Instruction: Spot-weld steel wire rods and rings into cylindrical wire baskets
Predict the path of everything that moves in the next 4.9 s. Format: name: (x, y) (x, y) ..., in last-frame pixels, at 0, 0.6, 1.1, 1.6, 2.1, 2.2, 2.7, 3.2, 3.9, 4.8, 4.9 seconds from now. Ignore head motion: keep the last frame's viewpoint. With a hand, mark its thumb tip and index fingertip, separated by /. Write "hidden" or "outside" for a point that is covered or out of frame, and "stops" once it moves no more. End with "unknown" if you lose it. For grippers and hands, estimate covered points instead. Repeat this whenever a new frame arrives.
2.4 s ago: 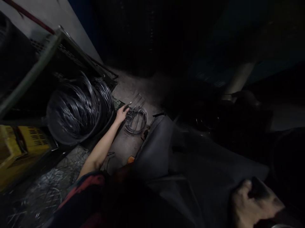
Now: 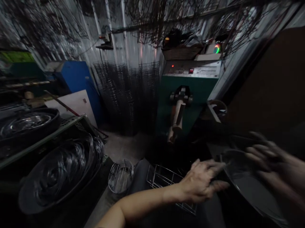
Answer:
round wire basket with arched handles: (169, 187) (181, 184) (176, 181) (170, 175) (177, 181) (173, 180) (178, 180) (179, 166) (174, 152) (173, 150) (172, 150)
left hand: (228, 189)/(228, 172) (183, 172)/(184, 180) (184, 174)/(181, 181) (180, 175)/(178, 180) (177, 170)/(177, 178) (179, 172)/(177, 180) (172, 193)/(169, 166) (168, 177)/(167, 150) (168, 156)/(165, 135) (168, 152)/(165, 131) (167, 152)/(162, 130)
right hand: (259, 136)/(251, 145) (190, 161)/(184, 163) (189, 165)/(186, 172) (179, 167)/(180, 172) (193, 156)/(196, 161) (183, 162)/(187, 164) (177, 155)/(180, 162) (178, 140)/(181, 143) (176, 129)/(180, 133) unknown

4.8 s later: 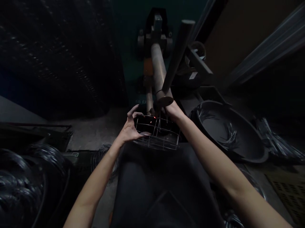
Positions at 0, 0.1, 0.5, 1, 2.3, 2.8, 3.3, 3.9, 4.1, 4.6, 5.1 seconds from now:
round wire basket with arched handles: (157, 132) (155, 132) (152, 131) (149, 129) (201, 172) (174, 163) (187, 196) (169, 184) (163, 177) (166, 178) (173, 170)
left hand: (150, 135)/(139, 106) (148, 135)/(135, 106) (143, 134)/(127, 106) (141, 132)/(126, 103) unknown

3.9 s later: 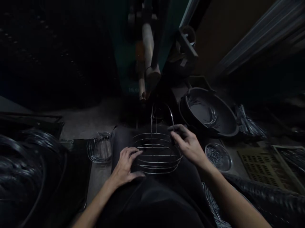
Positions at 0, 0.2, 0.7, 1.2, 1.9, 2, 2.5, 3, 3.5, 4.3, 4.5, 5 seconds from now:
round wire basket with arched handles: (157, 151) (153, 151) (156, 151) (161, 140) (153, 115) (152, 114) (149, 111) (148, 112) (143, 111) (146, 127) (145, 135) (155, 135)
left hand: (143, 169)/(141, 151) (144, 171)/(143, 152) (147, 165)/(150, 154) (152, 148)/(151, 129) (146, 118)/(134, 100) (145, 116)/(133, 97) (144, 111)/(131, 91) (141, 111)/(126, 90) (137, 110)/(119, 88) (132, 132)/(130, 116) (130, 140)/(129, 126) (136, 135)/(139, 126)
right hand: (170, 133)/(168, 131) (162, 137)/(160, 127) (175, 127)/(174, 134) (155, 121)/(157, 120) (147, 93)/(152, 92) (145, 91)/(152, 90) (144, 89)/(150, 87) (148, 85)/(154, 87) (142, 85)/(150, 86) (152, 89)/(153, 92) (151, 102)/(152, 106) (143, 140)/(143, 143)

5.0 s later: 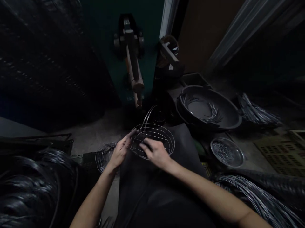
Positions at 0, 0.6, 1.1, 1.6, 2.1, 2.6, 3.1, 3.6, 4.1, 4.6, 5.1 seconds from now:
round wire basket with arched handles: (152, 139) (160, 158) (158, 153) (161, 161) (167, 180) (165, 177) (164, 169) (165, 172) (156, 149) (158, 145) (164, 157)
left hand: (134, 142)/(137, 133) (126, 141)/(130, 144) (138, 121)/(137, 116) (135, 119)/(138, 111) (140, 127)/(145, 121) (133, 121)/(137, 114) (133, 111)/(134, 110) (136, 112)/(137, 113) (153, 133)/(151, 136) (164, 140)/(157, 141) (147, 130)/(150, 126)
right hand: (142, 145)/(142, 148) (175, 132)/(167, 130) (169, 118)/(167, 118) (163, 116)/(156, 108) (162, 125)/(152, 119) (160, 117)/(149, 111) (158, 109)/(147, 104) (156, 110)/(151, 107) (164, 127)/(162, 128) (151, 154)/(151, 157) (170, 111)/(161, 103)

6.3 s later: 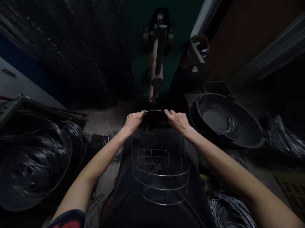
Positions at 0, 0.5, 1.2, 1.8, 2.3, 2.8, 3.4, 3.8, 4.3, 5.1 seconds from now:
round wire basket with arched handles: (159, 171) (160, 166) (161, 160) (155, 157) (157, 156) (163, 160) (156, 136) (155, 125) (142, 123) (133, 119)
short steel wire piece: hidden hidden hidden hidden hidden hidden hidden hidden (186, 132) (156, 105)
left hand: (145, 115)/(146, 111) (145, 106)/(145, 104) (145, 103)/(144, 104) (144, 103)/(143, 104) (144, 103)/(143, 104) (134, 132)/(136, 130) (144, 127)/(143, 136) (145, 117)/(145, 123) (137, 123)/(134, 121) (128, 122)/(126, 124)
right hand: (170, 115)/(165, 111) (169, 106)/(163, 102) (167, 104)/(163, 102) (163, 103)/(162, 102) (164, 102)/(164, 102) (194, 129)/(190, 132) (228, 157)/(225, 152) (231, 167)/(233, 165) (186, 128)/(187, 130) (156, 105)/(159, 107)

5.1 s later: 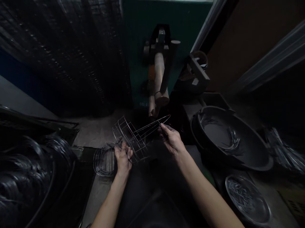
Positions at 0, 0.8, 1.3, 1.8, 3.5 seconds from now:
round wire basket with arched handles: (132, 138) (133, 139) (134, 142) (130, 137) (146, 149)
short steel wire piece: (159, 122) (156, 121) (157, 118) (155, 115) hidden
left hand: (126, 142)/(123, 142) (126, 138)/(123, 142) (124, 137)/(122, 145) (122, 132)/(120, 140) (141, 152)/(136, 148)
right hand: (159, 123)/(161, 125) (158, 120)/(160, 121) (165, 124)/(166, 126) (167, 131)/(169, 131) (247, 192)/(247, 191)

